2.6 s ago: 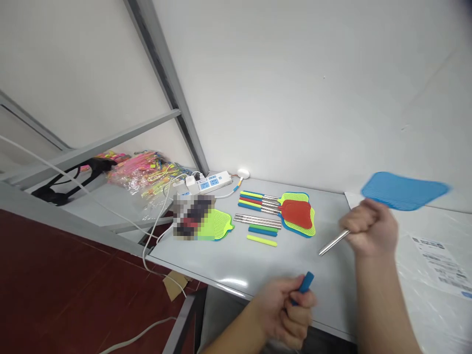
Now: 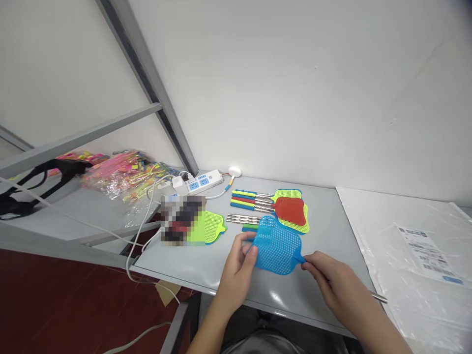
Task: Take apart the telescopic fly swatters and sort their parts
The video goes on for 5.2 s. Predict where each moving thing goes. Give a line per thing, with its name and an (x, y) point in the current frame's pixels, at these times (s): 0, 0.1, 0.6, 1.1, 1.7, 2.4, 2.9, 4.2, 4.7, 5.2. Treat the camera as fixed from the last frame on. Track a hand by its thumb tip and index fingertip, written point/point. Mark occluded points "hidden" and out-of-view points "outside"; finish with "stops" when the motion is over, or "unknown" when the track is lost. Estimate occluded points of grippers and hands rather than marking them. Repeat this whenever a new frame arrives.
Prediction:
blue swatter head: (277, 246) (270, 256) (220, 262) (208, 239) (207, 235) (209, 227) (208, 224) (206, 229) stops
telescopic metal rod: (345, 280) (344, 281) (339, 264) (249, 235) (247, 227) (293, 244) (322, 248) (267, 249) (252, 213) (242, 215)
left hand: (251, 247)/(253, 237) (254, 250)/(250, 236) (203, 258)/(203, 243) (174, 256)/(181, 252) (187, 253)/(194, 254) (221, 235)/(219, 222) (221, 231)/(218, 220) (246, 236)/(251, 243) (233, 236)/(240, 235) (255, 250)/(260, 242)
right hand: (306, 264)/(300, 271) (300, 267)/(295, 273) (300, 260)/(294, 243) (233, 238)/(217, 236) (236, 231)/(217, 230) (278, 240)/(275, 237) (305, 235)/(300, 236) (281, 256)/(279, 259) (261, 215)/(259, 218) (253, 214)/(250, 218)

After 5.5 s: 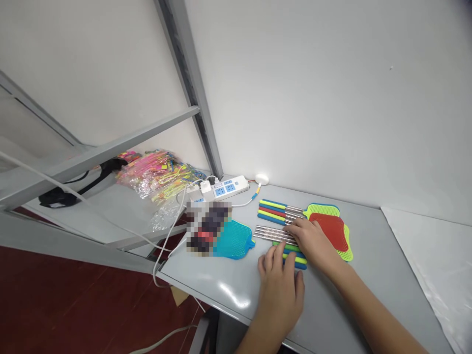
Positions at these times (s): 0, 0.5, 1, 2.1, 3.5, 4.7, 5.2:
left hand: (298, 274)/(299, 255) (317, 282)/(299, 241) (311, 272)/(298, 239) (299, 267)/(295, 239) (302, 267)/(300, 239) (281, 272)/(277, 277) (279, 273)/(275, 275)
right hand: (293, 231)/(284, 233) (299, 240)/(287, 238) (324, 255)/(314, 238) (304, 274)/(313, 245) (300, 276)/(318, 248) (305, 280)/(318, 254) (322, 277)/(322, 255)

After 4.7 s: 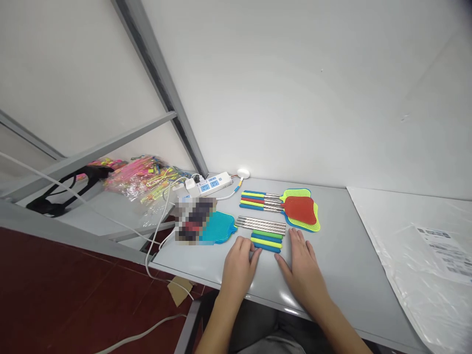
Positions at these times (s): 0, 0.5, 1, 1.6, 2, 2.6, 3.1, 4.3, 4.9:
red swatter head: (300, 209) (300, 209) (306, 207) (362, 234) (379, 274) (314, 205) (338, 223) (359, 265) outside
red handle grip: (253, 201) (253, 201) (253, 202) (286, 200) (298, 226) (255, 195) (267, 201) (293, 319) (255, 328)
telescopic metal rod: (273, 204) (273, 204) (272, 204) (314, 215) (327, 245) (274, 198) (293, 210) (314, 299) (382, 226)
left hand: (257, 249)/(254, 253) (257, 250)/(253, 251) (270, 255)/(263, 228) (280, 249)/(273, 220) (270, 246)/(271, 230) (261, 248)/(267, 244) (246, 240)/(244, 228) (292, 334)/outside (249, 309)/(246, 352)
right hand: (279, 253)/(290, 230) (290, 246)/(291, 230) (272, 202)/(273, 204) (313, 213)/(312, 215) (322, 246)/(322, 244) (276, 196)/(278, 201) (291, 210)/(288, 213) (310, 304)/(314, 308) (385, 221)/(372, 229)

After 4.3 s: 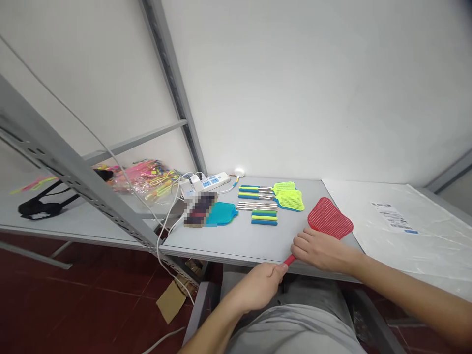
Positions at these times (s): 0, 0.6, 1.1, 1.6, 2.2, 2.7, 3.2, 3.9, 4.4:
red swatter head: (330, 219) (382, 153) (345, 193) (331, 202) stops
red handle grip: (288, 263) (260, 262) (264, 234) (272, 233) (269, 225) (269, 226) (266, 224) stops
telescopic metal rod: (302, 248) (335, 186) (311, 224) (306, 232) (304, 231) (303, 230) stops
left hand: (287, 262)/(279, 286) (255, 251)/(255, 282) (269, 235)/(272, 235) (266, 229)/(266, 232) (277, 245)/(281, 233) (275, 242)/(276, 226) (275, 243)/(277, 229) (273, 241)/(276, 232) (273, 241)/(276, 234)
right hand: (299, 252)/(303, 254) (339, 182)/(332, 189) (320, 213)/(314, 215) (314, 220)/(308, 222) (312, 221)/(306, 222) (310, 221)/(305, 222) stops

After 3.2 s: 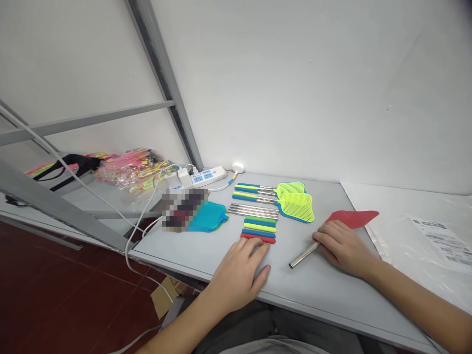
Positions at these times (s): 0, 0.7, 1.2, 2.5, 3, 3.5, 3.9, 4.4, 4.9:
red swatter head: (353, 219) (354, 219) (352, 220) (306, 268) (384, 269) (420, 299) (435, 315) (423, 308) (369, 277)
telescopic metal rod: (308, 252) (305, 252) (304, 253) (318, 194) (297, 235) (307, 275) (307, 270) (304, 268) (283, 259)
left hand: (268, 269)/(273, 248) (265, 266)/(271, 252) (265, 265)/(270, 255) (256, 247)/(254, 225) (273, 240)/(281, 228) (258, 282)/(253, 286) (263, 277)/(267, 262) (267, 271)/(269, 251) (255, 243)/(245, 218)
right hand: (319, 241)/(313, 240) (318, 241)/(312, 240) (318, 242)/(311, 241) (301, 207)/(312, 221) (304, 250)/(313, 263) (322, 286)/(314, 276) (323, 284)/(317, 271) (318, 278)/(312, 267) (292, 261)/(288, 250)

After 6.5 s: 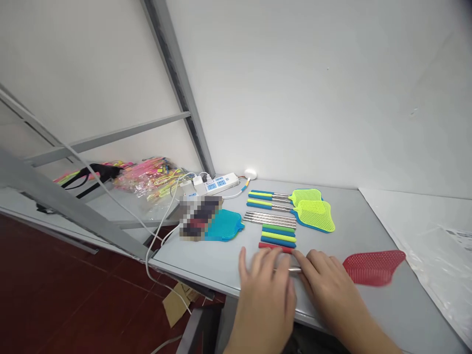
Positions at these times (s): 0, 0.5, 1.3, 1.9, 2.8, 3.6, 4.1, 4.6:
red swatter head: (373, 267) (399, 269) (374, 302) (408, 346) (418, 236) (302, 233) (254, 212) (237, 224)
telescopic metal rod: (296, 269) (309, 298) (268, 333) (256, 323) hidden (261, 297) (252, 288) (255, 291)
left hand: (282, 281)/(291, 263) (297, 309)/(294, 328) (309, 316)/(309, 332) (301, 321)/(304, 332) (267, 242)/(263, 261) (295, 257)/(290, 260) (263, 231)/(265, 237) (254, 234)/(254, 246)

